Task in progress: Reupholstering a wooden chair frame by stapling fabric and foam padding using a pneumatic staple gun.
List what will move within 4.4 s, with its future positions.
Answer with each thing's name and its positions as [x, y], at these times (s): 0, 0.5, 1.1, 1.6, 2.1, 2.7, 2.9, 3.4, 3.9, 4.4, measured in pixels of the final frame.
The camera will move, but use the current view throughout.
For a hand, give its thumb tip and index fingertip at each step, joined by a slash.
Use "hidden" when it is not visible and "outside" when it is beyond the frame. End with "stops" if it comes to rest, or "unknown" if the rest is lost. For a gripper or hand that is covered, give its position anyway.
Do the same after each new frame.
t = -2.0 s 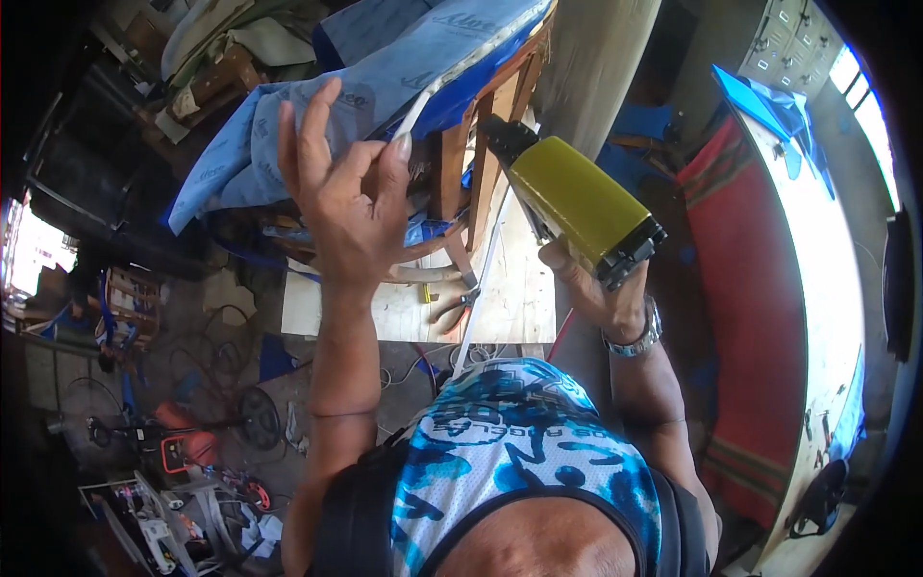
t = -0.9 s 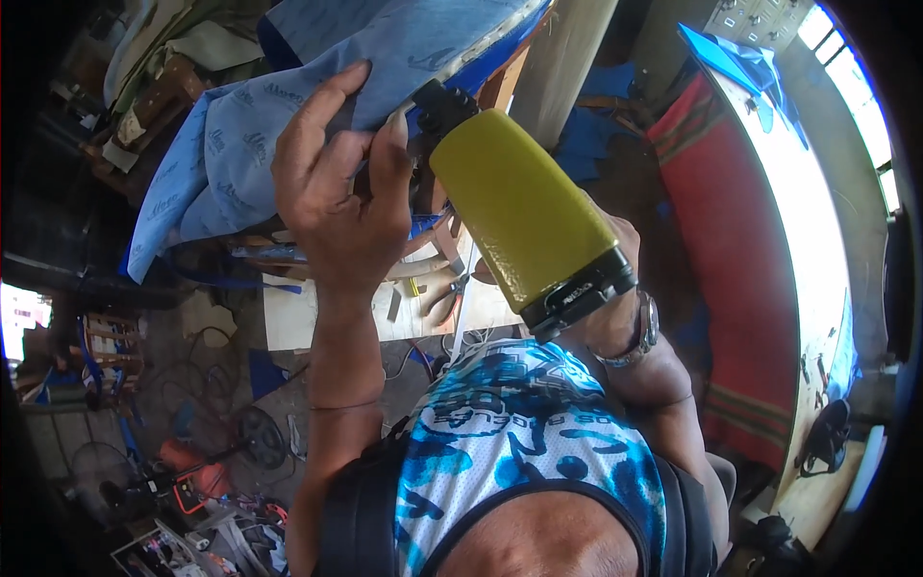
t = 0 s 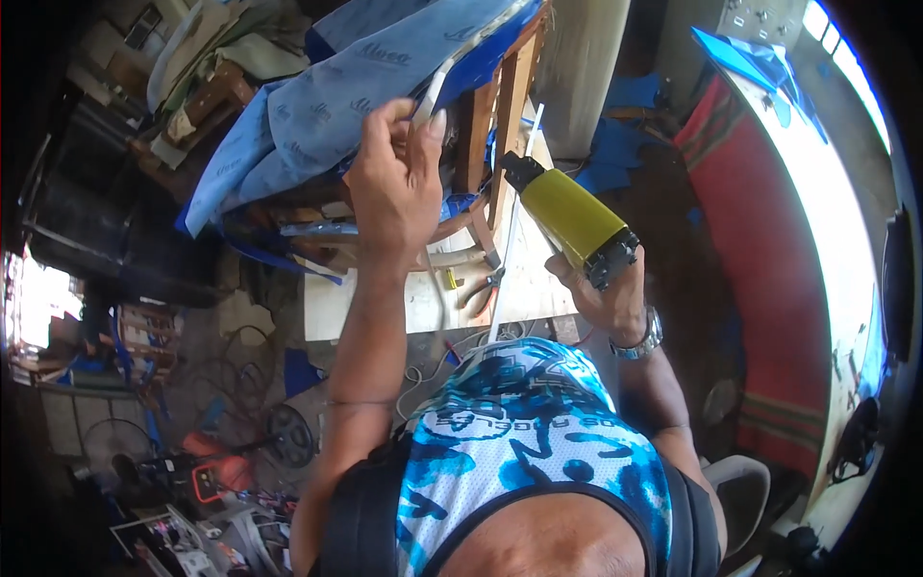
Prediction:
yellow pneumatic staple gun: [571, 219] [584, 214] [599, 188] [539, 166] [526, 165] [503, 165] [537, 202] [525, 204] [503, 193] [496, 190]
long cardboard tack strip: [427, 107] [407, 107] [401, 113] [404, 101] [412, 99] [421, 97] [414, 109] [391, 116] [380, 122] [385, 121]
left hand: [435, 122]/[417, 120] [421, 110]/[414, 116] [407, 122]/[396, 126] [409, 112]/[405, 115] [423, 112]/[416, 111] [426, 115]/[416, 122] [423, 121]/[410, 124] [409, 121]/[394, 128] [397, 131]/[399, 134] [395, 128]/[404, 140]
right hand: [545, 270]/[563, 236] [557, 256]/[569, 228] [556, 243]/[573, 205] [507, 215]/[521, 154] [497, 219]/[509, 179] [495, 217]/[512, 149] [506, 235]/[527, 193] [495, 253]/[511, 213] [481, 239]/[497, 179] [475, 234]/[492, 172]

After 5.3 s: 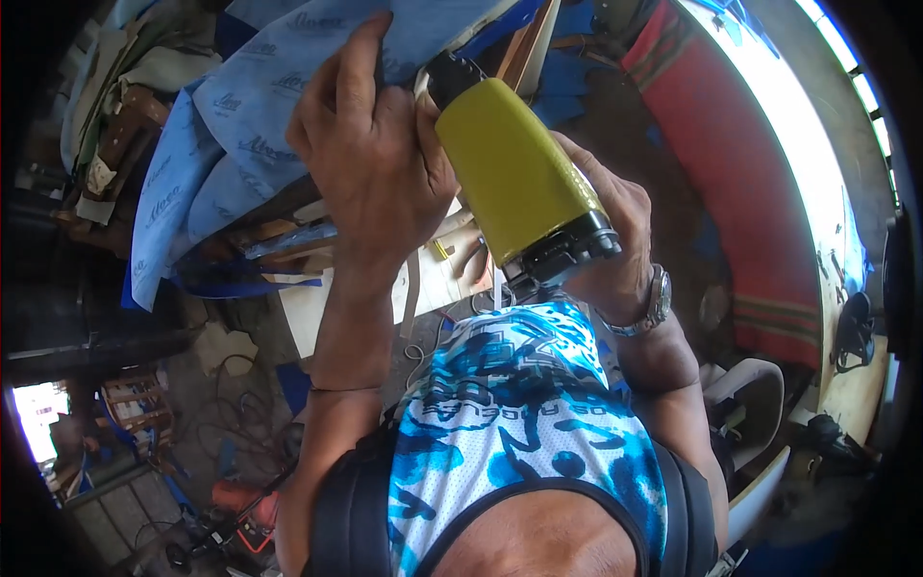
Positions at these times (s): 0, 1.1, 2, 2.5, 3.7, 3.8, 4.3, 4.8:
yellow pneumatic staple gun: [513, 173] [504, 77] [523, 111] [513, 129] [555, 267] [559, 269] [508, 322] [531, 315]
long cardboard tack strip: [423, 84] [384, 89] stops
blue upholstery fabric with printed backing: [281, 101] [367, 5] [376, 12] [382, 11] [279, 82] [279, 82] [302, 65] [286, 64]
left hand: [434, 104]/[412, 109] [375, 31]/[373, 14] [387, 20]/[390, 4] [409, 21]/[413, 5] [292, 166]/[277, 150] [299, 145]/[268, 126] [266, 66]/[263, 73] [236, 91]/[226, 91]
right hand: [510, 222]/[533, 134] [531, 126]/[539, 70] [545, 153]/[554, 81] [526, 160]/[546, 93] [556, 290]/[564, 287] [559, 290]/[565, 284] [497, 347]/[507, 338] [525, 328]/[534, 298]

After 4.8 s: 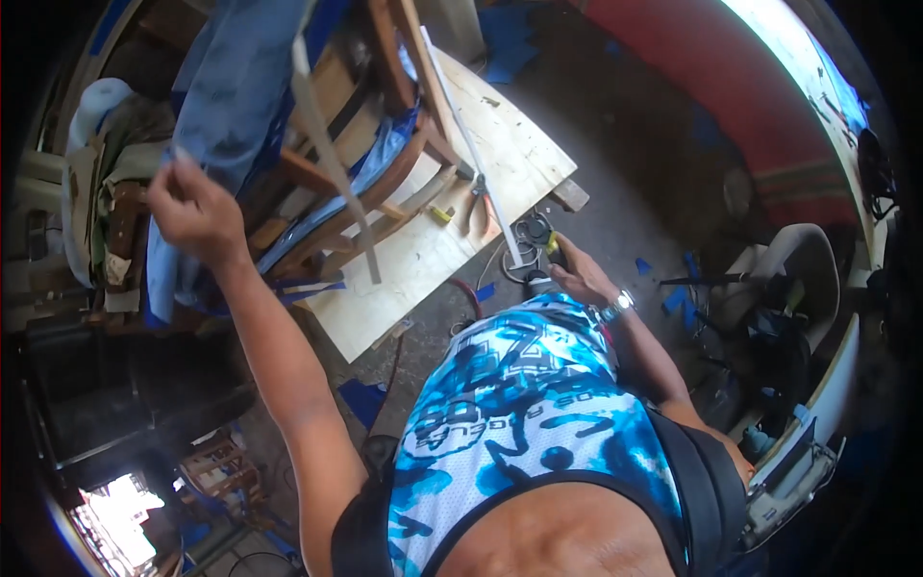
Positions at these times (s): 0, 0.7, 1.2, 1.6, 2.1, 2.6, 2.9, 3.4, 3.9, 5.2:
yellow pneumatic staple gun: [555, 252] [517, 171] stops
long cardboard tack strip: [306, 94] [306, 94] [306, 94] [306, 94] [294, 105] [259, 153] [249, 166] [237, 190] [236, 199] [255, 320]
blue upholstery fabric with printed backing: [224, 108] [203, 167] [222, 156] [186, 194] stops
left hand: [182, 153]/[176, 157] [214, 182]/[198, 188] [193, 134]/[197, 159] [247, 151]/[234, 152] [293, 129]/[285, 128] [270, 151]/[264, 148] [270, 160]/[253, 155] [244, 186]/[236, 188] [237, 189]/[240, 185] [255, 190]/[238, 186]
right hand: [550, 267]/[551, 234] [520, 182]/[515, 155] [478, 186]/[479, 169] [348, 209]/[346, 167] [327, 91]/[294, 92] [260, 131]/[240, 134] [247, 151]/[231, 151] [245, 170]/[218, 174] [245, 168]/[216, 176] [237, 193]/[216, 195]

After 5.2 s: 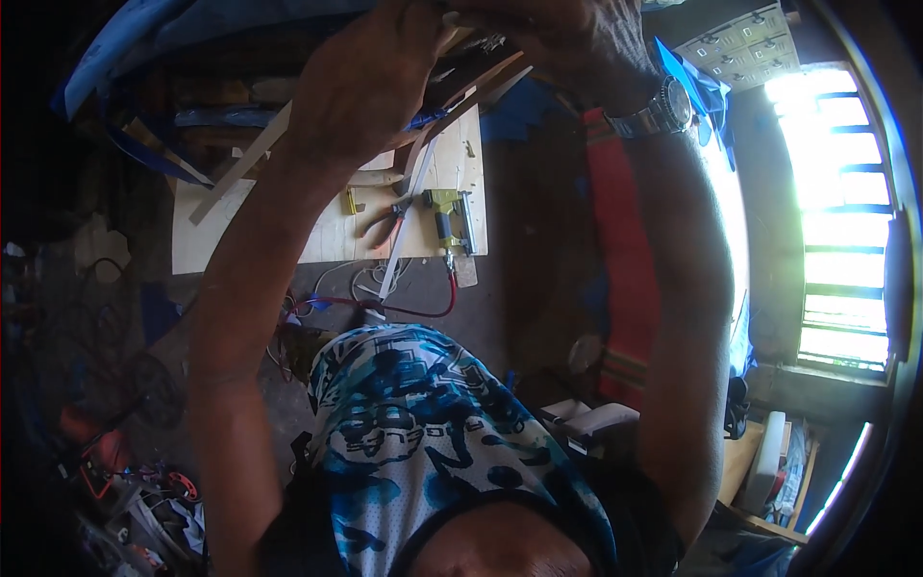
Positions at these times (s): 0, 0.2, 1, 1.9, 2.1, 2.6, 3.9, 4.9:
yellow pneumatic staple gun: [447, 218] [447, 218] [447, 218] [434, 218] [433, 218] [433, 218] [447, 126] [437, 131]
long cardboard tack strip: [271, 137] [266, 128] outside outside [463, 7] [497, 7] [490, 2] [484, 3]
left hand: [445, 40]/[441, 18] [438, 38]/[437, 18] [450, 1]/[418, 19] [439, 1]/[397, 31] [439, 17]/[400, 38] [466, 27]/[452, 6] [476, 4]/[429, 20] [464, 4]/[421, 17]
right hand: [478, 30]/[470, 4] [482, 20]/outside outside [427, 232]/[445, 223] [428, 233]/[444, 224] [434, 236]/[445, 225] [488, 150]/[549, 84] [473, 154]/[525, 103]

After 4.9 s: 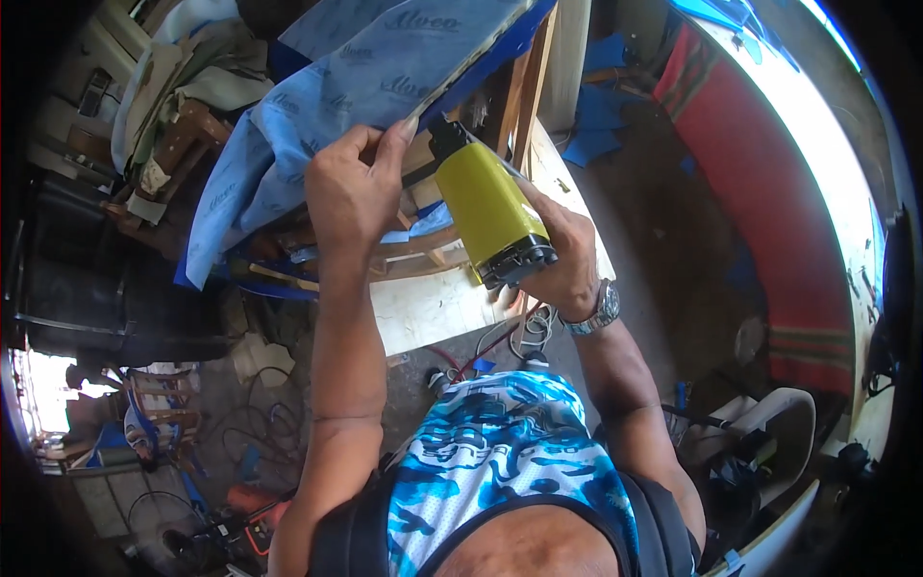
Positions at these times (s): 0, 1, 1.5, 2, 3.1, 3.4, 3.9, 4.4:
yellow pneumatic staple gun: [489, 205] [468, 208] [477, 205] [526, 223] [469, 197] [463, 189] [464, 201] [450, 195]
long cardboard tack strip: [415, 115] [406, 127] [399, 122] [389, 138] [396, 131] [393, 131] [395, 130] [386, 134]
left hand: [403, 127]/[388, 151] [400, 134]/[393, 146] [403, 139]/[394, 148] [387, 153]/[373, 148] [392, 143]/[392, 153] [386, 146]/[393, 162] [393, 151]/[395, 161] [383, 150]/[387, 162]
right hand: [494, 237]/[503, 176] [473, 241]/[481, 173] [483, 246]/[497, 188] [516, 273]/[524, 217] [478, 239]/[485, 187] [472, 230]/[478, 174] [468, 232]/[480, 171] [460, 235]/[469, 175]

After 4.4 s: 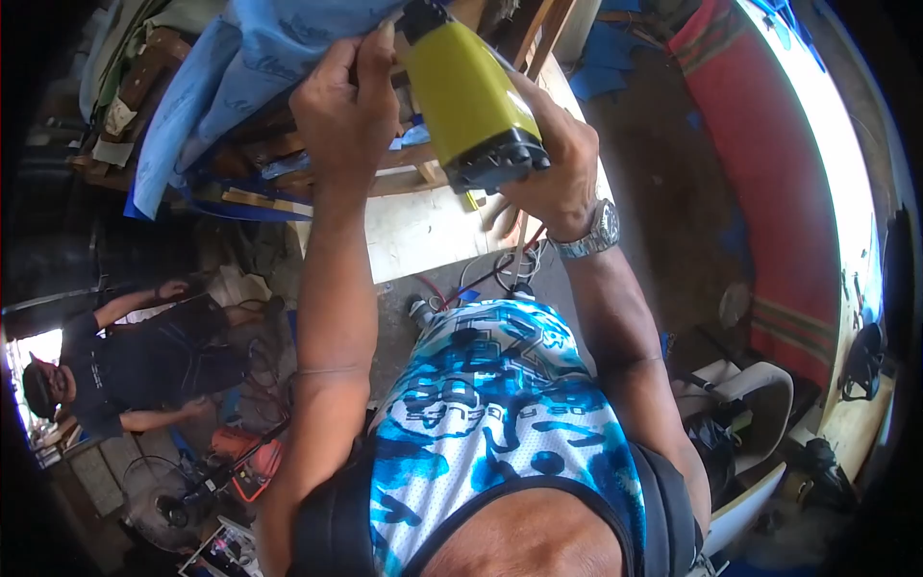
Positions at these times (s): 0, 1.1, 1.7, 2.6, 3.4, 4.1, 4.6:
yellow pneumatic staple gun: [466, 98] [441, 111] [480, 139] [445, 122] [434, 122] [413, 147] [478, 147]
long cardboard tack strip: [392, 19] [287, 268] [392, 40] [385, 47] [379, 49] [428, 63] [428, 63]
blue upholstery fabric with printed backing: [257, 61] [257, 61] [257, 61] [257, 61] [257, 61] [319, 30] outside
left hand: [389, 36]/[389, 54] [396, 47]/[401, 50] [381, 62]/[369, 56] [376, 54]/[372, 54] [369, 53]/[373, 68] outside outside
right hand: [473, 147]/[499, 73] [454, 154]/[473, 84] [490, 177]/[509, 123] [460, 159]/[477, 98] [443, 158]/[462, 91] [440, 172]/[461, 107] [477, 180]/[521, 120]

